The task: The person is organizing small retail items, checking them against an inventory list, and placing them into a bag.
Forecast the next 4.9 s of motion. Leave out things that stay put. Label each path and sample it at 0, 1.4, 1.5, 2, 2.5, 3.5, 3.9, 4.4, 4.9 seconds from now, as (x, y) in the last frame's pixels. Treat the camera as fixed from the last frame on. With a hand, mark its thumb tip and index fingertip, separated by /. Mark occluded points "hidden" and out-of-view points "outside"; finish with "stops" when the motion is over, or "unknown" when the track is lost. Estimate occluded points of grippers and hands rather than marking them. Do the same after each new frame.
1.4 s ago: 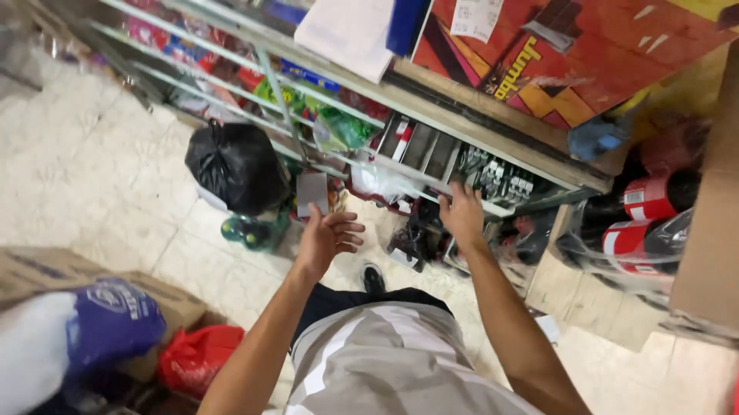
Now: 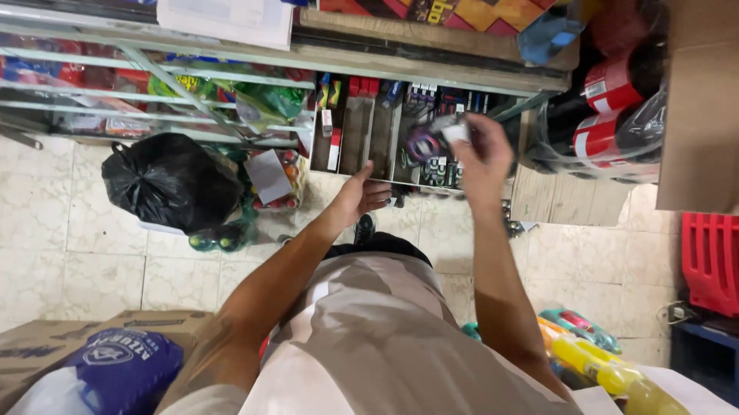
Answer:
black and purple cigarette packs: (434, 139) (230, 278) (179, 307) outside outside outside outside outside outside
drawer with dividers: (413, 136) (355, 116) (355, 116) hidden hidden hidden hidden hidden hidden
left hand: (369, 161)/(381, 178) (245, 277)/(225, 266) (182, 311)/(173, 307) outside outside outside outside outside outside
right hand: (452, 144)/(467, 118) (215, 269)/(212, 253) (157, 290)/(159, 280) outside outside outside outside outside outside

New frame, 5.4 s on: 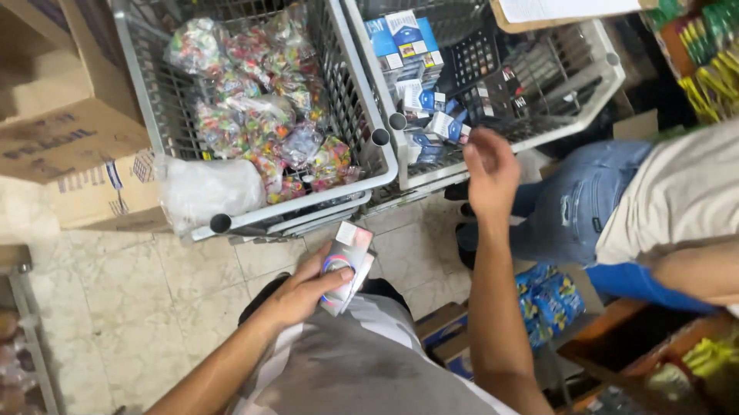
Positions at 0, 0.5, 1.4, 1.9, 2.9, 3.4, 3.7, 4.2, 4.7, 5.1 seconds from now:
black and purple cigarette packs: (345, 267) (340, 270) (67, 324) outside outside outside outside outside outside outside
blue cigarette packs: (402, 46) (402, 46) (243, 161) outside outside outside outside outside outside outside
left hand: (370, 267)/(353, 241) (342, 273)/(343, 259) (41, 323)/(92, 296) outside outside outside outside outside outside outside
right hand: (467, 145)/(478, 131) (416, 78)/(442, 33) (311, 195)/(310, 150) outside outside outside outside outside outside outside

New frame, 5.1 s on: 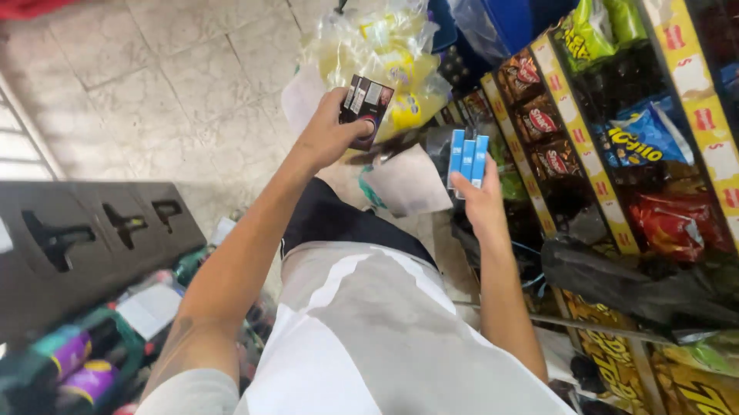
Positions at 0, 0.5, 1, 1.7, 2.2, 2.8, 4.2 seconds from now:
black and purple cigarette packs: (365, 112) (386, 6) (397, 30) (407, 35) (424, 16) (444, 45) outside
blue cigarette packs: (468, 160) (415, 74) (401, 67) (395, 51) (394, 55) (398, 77) outside
left hand: (373, 131)/(359, 100) (382, 5)/(375, 2) (370, 46)/(393, 19) (369, 57)/(385, 35) (409, 13)/outside (431, 38)/(434, 33) outside
right hand: (453, 173)/(479, 152) (404, 91)/(438, 73) (390, 84)/(413, 58) (382, 80)/(413, 26) (379, 77)/(400, 35) (383, 93)/(412, 72) outside

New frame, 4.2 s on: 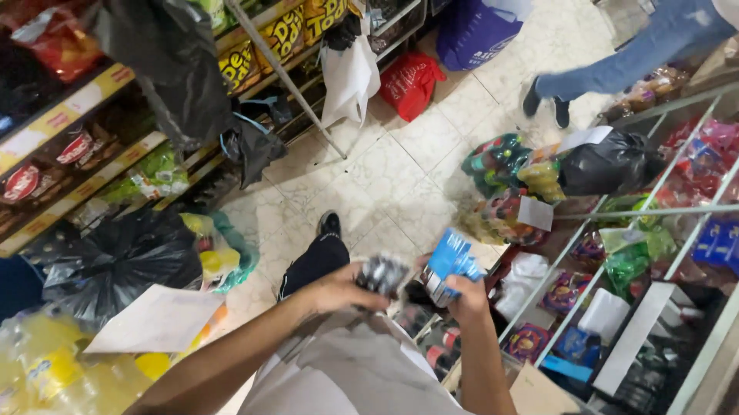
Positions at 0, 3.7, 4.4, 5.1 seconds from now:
black and purple cigarette packs: (380, 278) hidden (427, 133) (335, 293)
blue cigarette packs: (451, 265) (504, 6) (408, 125) (314, 306)
small black plastic bag: hidden outside (380, 249) (348, 347)
left hand: (390, 309)/(392, 288) outside (373, 267)/(390, 264) (342, 346)/(336, 351)
right hand: (431, 286)/(419, 263) (523, 13)/(491, 29) (438, 121)/(413, 133) (332, 280)/(318, 328)

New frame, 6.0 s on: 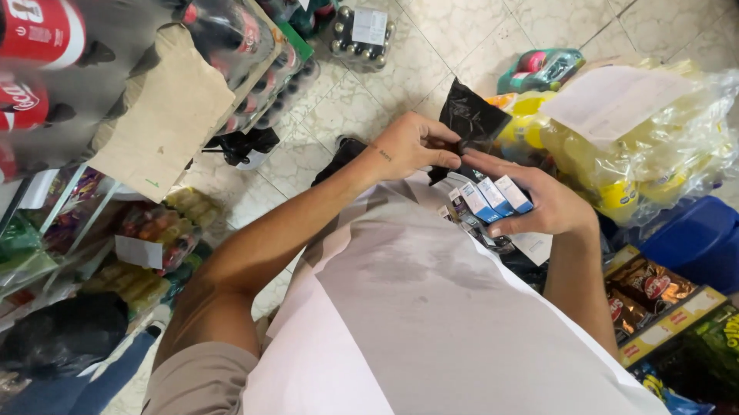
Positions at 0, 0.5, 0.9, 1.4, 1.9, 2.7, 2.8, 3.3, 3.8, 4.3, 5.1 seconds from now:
black and purple cigarette packs: (468, 220) (461, 235) (458, 238) (461, 234) (478, 230) (485, 221) (489, 217) (486, 209) (454, 116) (395, 102) hidden
blue cigarette packs: (494, 198) (487, 216) (484, 218) (486, 216) (513, 226) (530, 250) (535, 244) (524, 240) (499, 122) (431, 95) (371, 78)
small black plastic bag: (468, 124) (455, 141) (442, 164) (420, 166) (403, 139) (382, 107) (387, 100) (386, 94) (387, 96) (373, 99) (396, 93)
left hand: (464, 160)/(465, 140) (451, 175)/(448, 164) (436, 166)/(437, 155) (388, 143)/(424, 116) unknown
right hand: (489, 236)/(467, 160) (476, 252)/(462, 176) (474, 254)/(459, 186) (477, 249)/(463, 182) (505, 257)/(500, 216) (528, 289)/(510, 248) (534, 284)/(512, 245) (522, 268)/(497, 233) (491, 102)/(463, 107) (433, 68)/(410, 85) (372, 102)/(369, 58)

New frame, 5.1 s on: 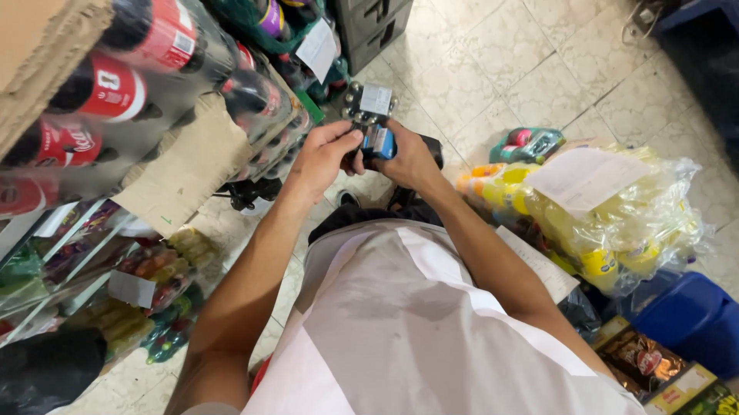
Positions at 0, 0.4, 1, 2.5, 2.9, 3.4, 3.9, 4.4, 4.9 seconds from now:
small black plastic bag: (398, 156) (387, 159) (423, 190) (480, 62) (517, 61) (521, 71) (503, 19) (526, 36) (514, 38)
left hand: (362, 132)/(368, 138) (351, 146)/(342, 120) (393, 183)/(396, 144) (493, 89)/(496, 90) (528, 71)/(533, 70) (536, 80)/(532, 80) (525, 25)/(520, 41) (520, 28)/(521, 49) (511, 31)/(514, 42)
right hand: (378, 162)/(377, 126) (396, 215)/(420, 184) (452, 175)/(467, 162) (504, 108)/(502, 101) (544, 69)/(542, 65) (516, 78)/(514, 79) (538, 54)/(529, 31) (547, 61)/(540, 47) (554, 55)/(544, 64)

